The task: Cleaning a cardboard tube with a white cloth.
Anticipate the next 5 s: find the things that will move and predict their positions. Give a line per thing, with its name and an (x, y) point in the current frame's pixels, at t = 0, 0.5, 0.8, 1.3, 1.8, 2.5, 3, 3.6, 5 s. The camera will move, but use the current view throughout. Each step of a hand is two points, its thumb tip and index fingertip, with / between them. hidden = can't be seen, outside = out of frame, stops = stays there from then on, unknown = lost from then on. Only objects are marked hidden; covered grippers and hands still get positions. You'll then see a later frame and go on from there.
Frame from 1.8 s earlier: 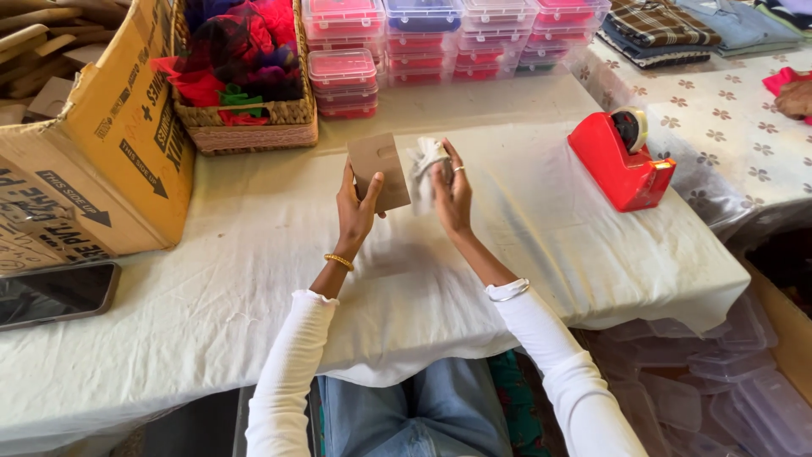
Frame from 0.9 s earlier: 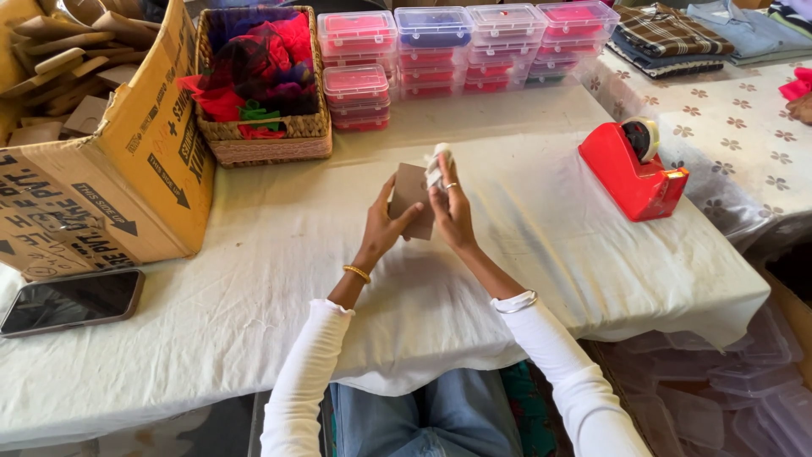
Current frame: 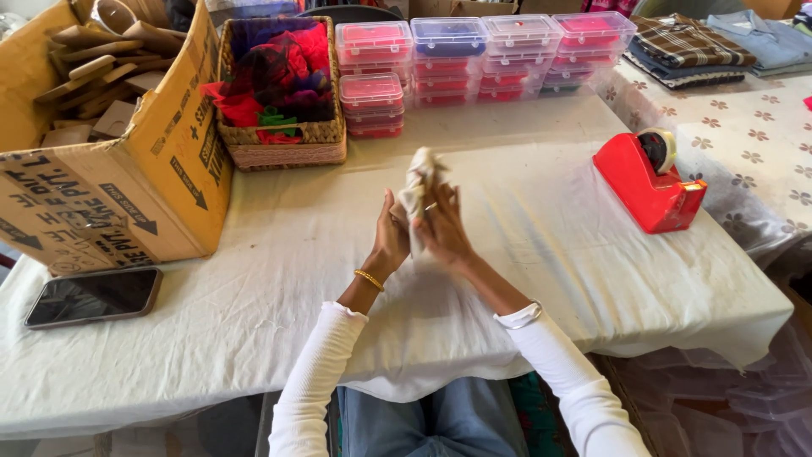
flat brown cardboard piece: (405, 218) (395, 185) (393, 193) (417, 191) (420, 208) (430, 211) (433, 193) (427, 217) hidden
white cloth: (419, 182) (394, 215) (438, 186) (407, 217) (439, 199) (450, 181) (412, 215) (446, 186) (449, 178)
left hand: (382, 191)/(419, 186) (352, 196)/(403, 185) (349, 189)/(395, 180) (368, 194)/(415, 192) (384, 191)/(434, 187) (396, 193)/(438, 193) (390, 191)/(424, 200) (401, 194)/(435, 194) (376, 197)/(403, 185)
right hand: (413, 225)/(418, 188) (399, 242)/(405, 208) (442, 206)/(446, 192) (411, 238)/(406, 198) (431, 210)/(451, 185) (456, 193)/(455, 167) (414, 229)/(412, 212) (457, 197)/(459, 184) (467, 191)/(474, 168)

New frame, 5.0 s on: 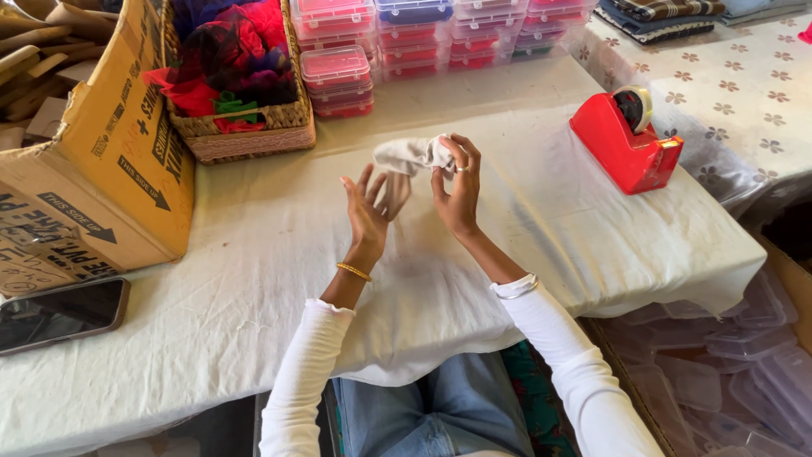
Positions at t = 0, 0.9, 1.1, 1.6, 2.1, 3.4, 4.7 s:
flat brown cardboard piece: hidden hidden hidden (364, 171) (373, 173) (359, 169) (409, 211)
white cloth: (416, 155) (420, 193) (419, 193) (374, 189) (385, 184) (371, 184) (429, 191)
left hand: (342, 180)/(370, 165) (386, 186)/(370, 178) (391, 189)/(375, 180) (367, 185)/(384, 171) (360, 184)/(392, 179) (339, 182)/(374, 178) (420, 223)/(414, 195)
right hand: (436, 167)/(442, 142) (409, 211)/(421, 178) (411, 218)/(419, 178) (387, 212)/(376, 177) (397, 203)/(382, 170) (365, 231)/(360, 187) (432, 185)/(425, 164)

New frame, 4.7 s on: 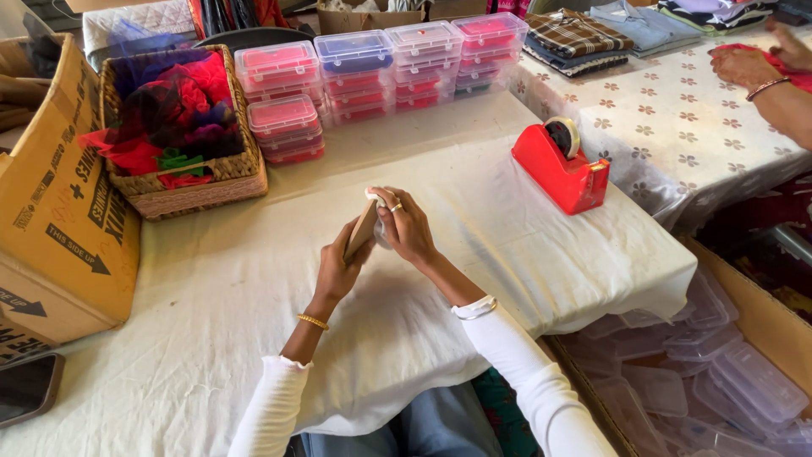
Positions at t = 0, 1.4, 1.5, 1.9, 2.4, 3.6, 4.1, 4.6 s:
flat brown cardboard piece: (362, 231) (360, 225) (363, 228) (355, 224) (301, 212) (340, 205) (366, 240) (309, 228)
white cloth: (378, 211) (380, 201) (375, 201) (374, 196) (331, 230) (320, 243) (373, 203) (310, 253)
left hand: (373, 242)/(366, 216) (361, 234)/(354, 211) (364, 234)/(357, 211) (359, 231)/(348, 210) (309, 220)/(306, 219) (302, 222)/(342, 203) (348, 226)/(376, 218) (283, 224)/(308, 210)
right hand: (380, 205)/(372, 187) (384, 206)/(378, 177) (384, 207)/(375, 181) (380, 203)/(370, 174) (344, 239)/(336, 209) (331, 263)/(324, 218) (382, 206)/(382, 173) (328, 270)/(311, 245)

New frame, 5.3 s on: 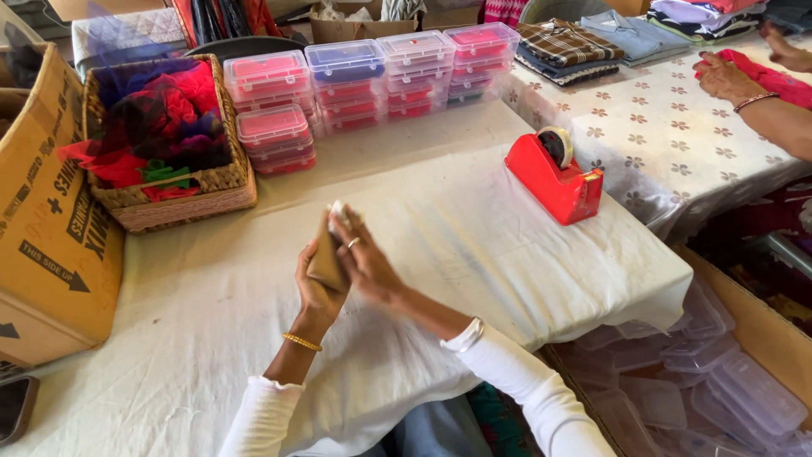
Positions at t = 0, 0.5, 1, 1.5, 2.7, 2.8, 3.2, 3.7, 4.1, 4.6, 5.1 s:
flat brown cardboard piece: (326, 260) (328, 262) (308, 237) (337, 259) (332, 259) (321, 238) (339, 250) (363, 265) (332, 229) (348, 269) (350, 256)
white cloth: (337, 217) (331, 223) (308, 266) (341, 233) (343, 242) (329, 247) (345, 223) (374, 220) (326, 247) (364, 226) (373, 234)
left hand: (309, 241)/(333, 225) (307, 241)/(342, 226) (268, 248)/(309, 229) (317, 246)/(341, 226) (308, 246)/(339, 229) (291, 247)/(331, 229) (327, 240)/(351, 231) (347, 252)/(369, 246) (291, 238)/(328, 225) (359, 253)/(361, 238) (351, 249)/(355, 232)
right hand: (343, 246)/(335, 213) (333, 259)/(330, 212) (316, 303)/(300, 252) (345, 240)/(341, 207) (348, 245)/(344, 214) (331, 265)/(324, 230) (337, 250)/(338, 207) (374, 212)/(370, 209) (320, 278)/(312, 240) (360, 233)/(365, 201) (379, 218)/(370, 212)

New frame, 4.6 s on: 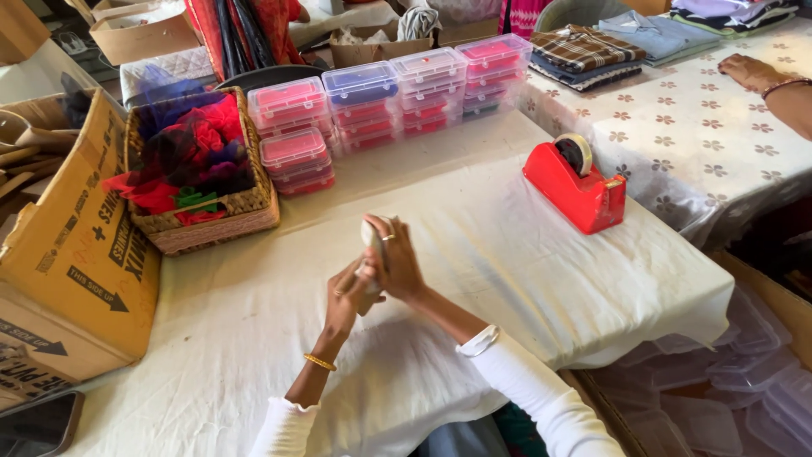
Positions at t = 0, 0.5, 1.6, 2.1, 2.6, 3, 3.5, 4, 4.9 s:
flat brown cardboard piece: (359, 282) (360, 270) (367, 279) (365, 267) (373, 275) (374, 265) (378, 258) (373, 260) (365, 259)
left hand: (369, 266)/(371, 252) (360, 263)/(365, 246) (372, 278)/(365, 250) (370, 276)/(363, 249) (374, 287)/(370, 254) (376, 273)/(368, 247) (381, 275)/(369, 249) (377, 273)/(360, 249) (361, 262)/(352, 249)
right hand: (368, 247)/(372, 215) (386, 232)/(378, 226) (365, 253)/(361, 217) (377, 239)/(369, 216) (377, 243)/(374, 219) (386, 231)/(380, 224) (396, 233)/(385, 214) (392, 236)/(386, 218) (389, 239)/(383, 217)

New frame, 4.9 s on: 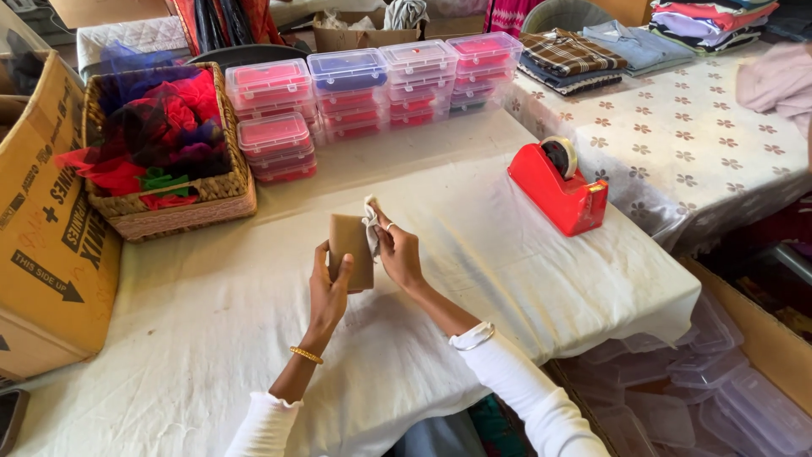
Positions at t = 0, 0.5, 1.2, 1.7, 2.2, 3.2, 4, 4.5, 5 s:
flat brown cardboard piece: (351, 251) (343, 246) (337, 238) (316, 234) (374, 263) (314, 239) (308, 242) (365, 255) (355, 257)
white cloth: (372, 225) (364, 233) (346, 230) (326, 247) (369, 230) (333, 260) (343, 249) (386, 250) (377, 248)
left hand: (348, 254)/(338, 241) (338, 252)/(325, 237) (321, 243)/(351, 232) (308, 249)/(333, 235) (350, 249)/(378, 246) (297, 248)/(331, 238) (303, 240)/(316, 233) (376, 261)/(376, 253) (362, 256)/(358, 246)
right hand: (376, 232)/(371, 209) (374, 245)/(369, 204) (362, 255)/(352, 217) (336, 275)/(323, 252) (380, 231)/(365, 201) (349, 272)/(328, 256) (355, 258)/(355, 219) (381, 236)/(374, 202) (376, 232)/(370, 211)

